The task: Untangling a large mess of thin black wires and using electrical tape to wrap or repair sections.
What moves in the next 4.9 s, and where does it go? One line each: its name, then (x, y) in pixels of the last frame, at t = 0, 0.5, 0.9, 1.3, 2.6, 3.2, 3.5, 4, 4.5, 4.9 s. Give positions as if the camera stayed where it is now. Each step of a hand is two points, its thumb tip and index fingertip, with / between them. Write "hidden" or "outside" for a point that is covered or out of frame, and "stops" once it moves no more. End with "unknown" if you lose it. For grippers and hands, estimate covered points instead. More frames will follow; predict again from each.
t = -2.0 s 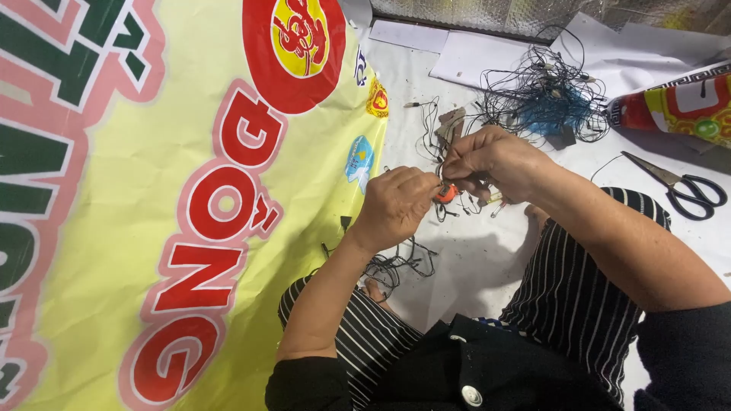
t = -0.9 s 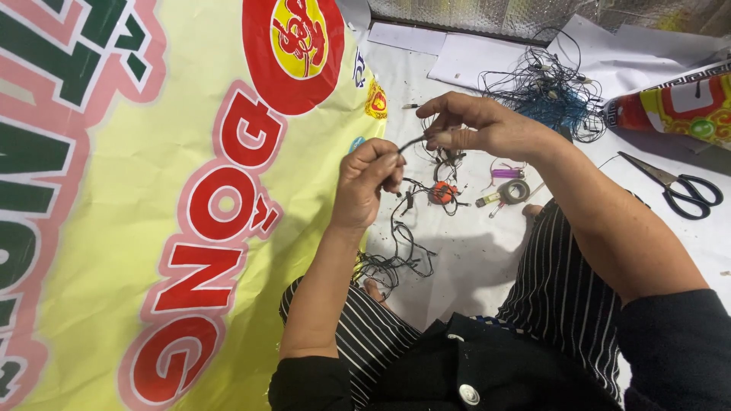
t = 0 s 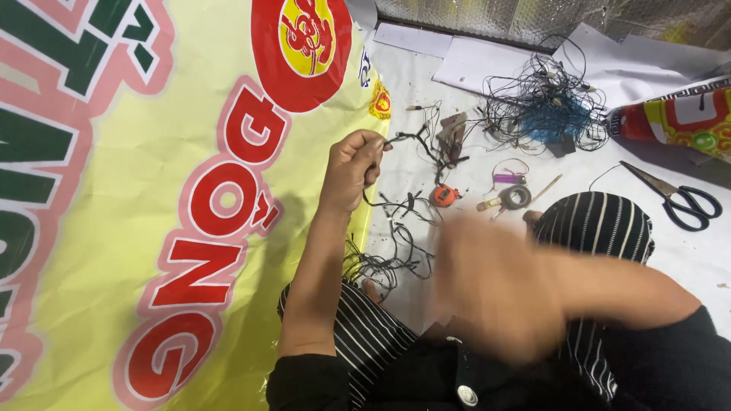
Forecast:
black string-light wire: (394, 140) (374, 123) (379, 126) (364, 115) (354, 127) (334, 133) (342, 141) (419, 140) (394, 138) (386, 134)
left hand: (381, 143)/(386, 146) (355, 131)/(361, 127) (355, 135)/(365, 127) (336, 135)/(342, 124) (298, 143)/(301, 145) (296, 144)/(298, 142) (314, 150)/(322, 153) (419, 158)/(428, 143) (385, 150)/(395, 154) (369, 146)/(379, 153)

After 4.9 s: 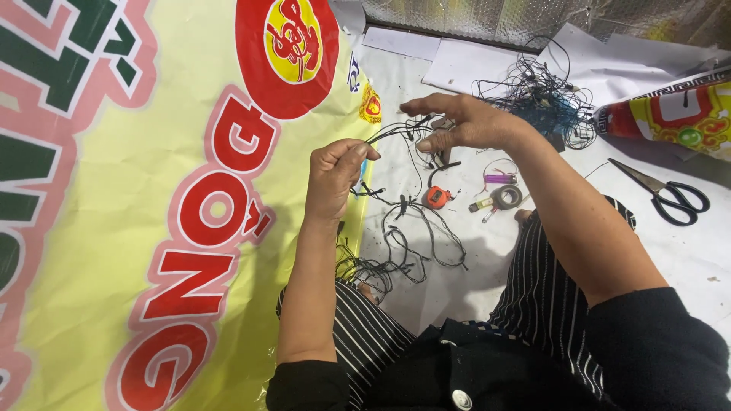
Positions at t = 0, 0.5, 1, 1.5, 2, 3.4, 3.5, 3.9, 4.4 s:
black string-light wire: (379, 136) (391, 152) (390, 145) (396, 138) (388, 140) (396, 147) (396, 150) (398, 154) (392, 157)
left hand: (363, 148)/(373, 155) (379, 158)/(390, 166) (369, 139)/(400, 152) (381, 155)/(390, 151) (360, 153)/(370, 146) (376, 145)/(397, 138) (384, 148)/(400, 151) (391, 159)/(397, 165) (381, 162)/(386, 163)
right hand: (416, 149)/(407, 107) (407, 143)/(395, 148) (416, 131)/(414, 140) (442, 117)/(439, 121) (443, 133)/(439, 128) (412, 145)/(406, 151) (408, 150)/(403, 153) (414, 153)/(407, 152) (417, 154)/(411, 157)

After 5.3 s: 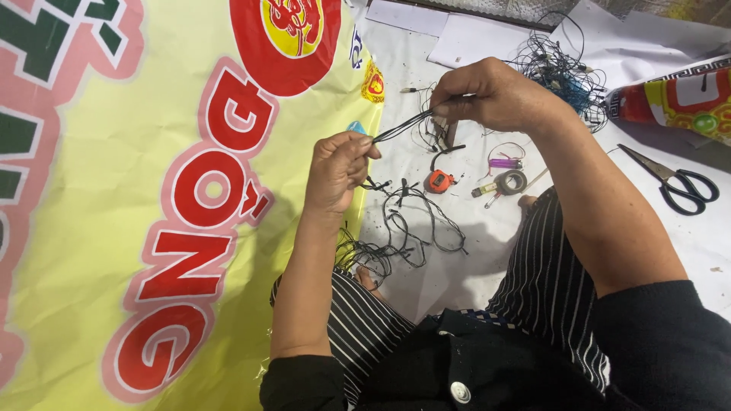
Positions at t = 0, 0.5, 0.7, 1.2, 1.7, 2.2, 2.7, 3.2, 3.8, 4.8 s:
black string-light wire: (391, 132) (397, 139) (400, 142) (406, 138) (403, 150) (406, 150) (404, 147) (409, 150) (416, 162) (388, 128)
left hand: (364, 142)/(370, 147) (379, 151)/(384, 157) (384, 154)/(390, 162) (391, 152)/(399, 153) (390, 154)/(398, 162) (399, 155)/(406, 156) (396, 151)/(405, 155) (393, 161)/(400, 165) (406, 164)/(412, 172) (357, 141)/(358, 144)
right hand: (441, 117)/(435, 112) (447, 134)/(435, 123) (442, 118)/(433, 113) (443, 118)/(434, 114) (422, 147)/(414, 147) (415, 147)/(413, 149) (415, 147)/(411, 143) (442, 90)/(431, 94) (403, 125)/(408, 155) (432, 123)/(430, 118)

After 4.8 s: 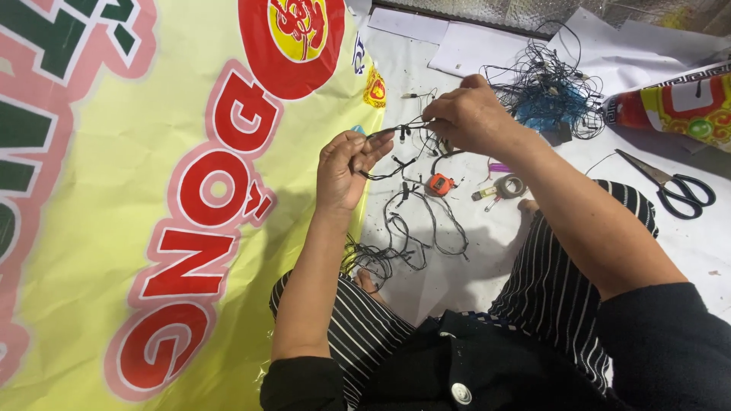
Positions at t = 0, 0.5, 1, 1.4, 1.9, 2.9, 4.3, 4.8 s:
black string-light wire: (388, 131) (393, 134) (400, 143) (403, 149) (385, 129) (379, 126) (380, 143) (381, 145)
left hand: (358, 144)/(359, 147) (372, 148)/(377, 150) (383, 153)/(387, 154) (386, 160)/(388, 163) (357, 145)/(361, 147) (355, 141)/(361, 146) (360, 151)/(366, 157) (362, 153)/(368, 162)
right hand: (431, 127)/(429, 122) (434, 108)/(431, 105) (447, 68)/(439, 66) (446, 65)/(438, 60) (449, 111)/(448, 106) (427, 143)/(431, 141) (414, 139)/(399, 128) (424, 136)/(403, 122)

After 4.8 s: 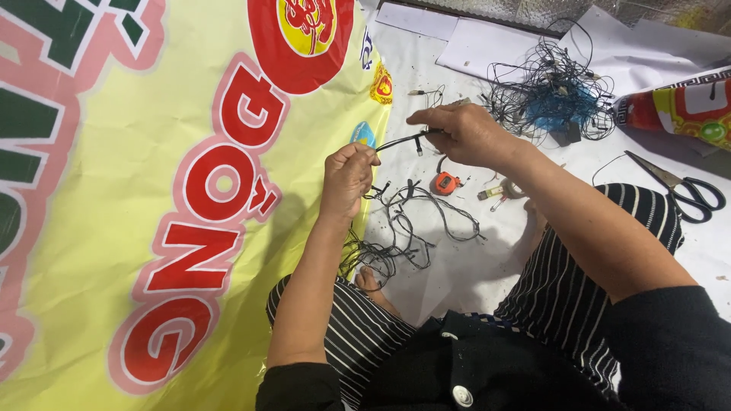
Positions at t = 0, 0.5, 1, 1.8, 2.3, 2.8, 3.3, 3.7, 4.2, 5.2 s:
black string-light wire: (388, 144) (397, 151) (404, 152) (396, 127) (380, 124) (385, 132) (379, 149) (370, 137) (390, 118) (411, 138)
black electrical tape roll: (512, 190) (512, 190) hidden hidden hidden (511, 200) (511, 201) (529, 165) (429, 110) (416, 163)
left hand: (370, 152)/(375, 161) (383, 157)/(389, 163) (393, 156)/(402, 162) (379, 145)/(383, 146) (362, 147)/(365, 150) (368, 150)/(370, 145) (363, 160)/(363, 151) (351, 157)/(358, 147) (373, 144)/(380, 124) (413, 169)/(409, 152)
right hand: (432, 136)/(411, 121) (419, 146)/(405, 140) (427, 142)/(399, 137) (435, 145)/(417, 113) (518, 146)/(518, 152) (510, 220)/(511, 214) (517, 219)/(518, 205) (508, 174)/(519, 169) (459, 122)/(456, 121) (442, 184)/(443, 147)

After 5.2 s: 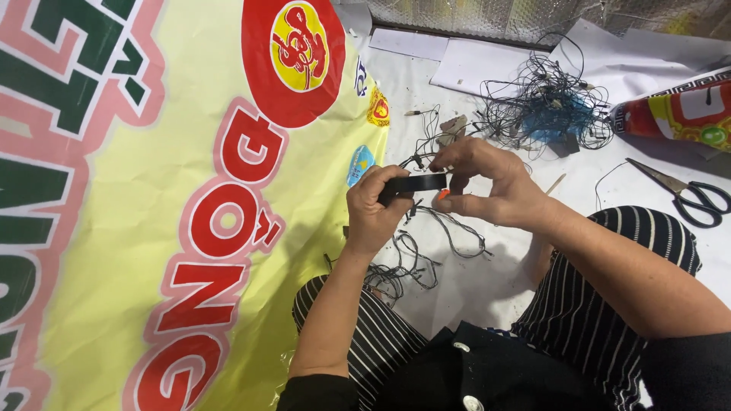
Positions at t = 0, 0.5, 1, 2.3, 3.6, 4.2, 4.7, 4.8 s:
black string-light wire: (409, 161) (410, 155) (411, 158) (406, 240) (408, 223) (404, 227) (409, 214) (410, 210)
black electrical tape roll: (416, 184) (428, 178) (421, 186) (420, 208) (409, 187) (414, 190) (411, 177) (411, 172)
left hand: (414, 190)/(408, 174) (427, 194)/(412, 171) (420, 190)/(414, 177) (421, 202)/(432, 189) (405, 185)/(414, 169) (410, 190)/(420, 172) (411, 175)/(418, 159) (410, 170)/(417, 156)
right hand: (441, 204)/(440, 169) (438, 193)/(437, 172) (439, 209)/(439, 179) (453, 199)/(455, 204) (462, 187)/(459, 179) (443, 188)/(441, 185) (441, 189)/(440, 191) (440, 191)/(438, 191)

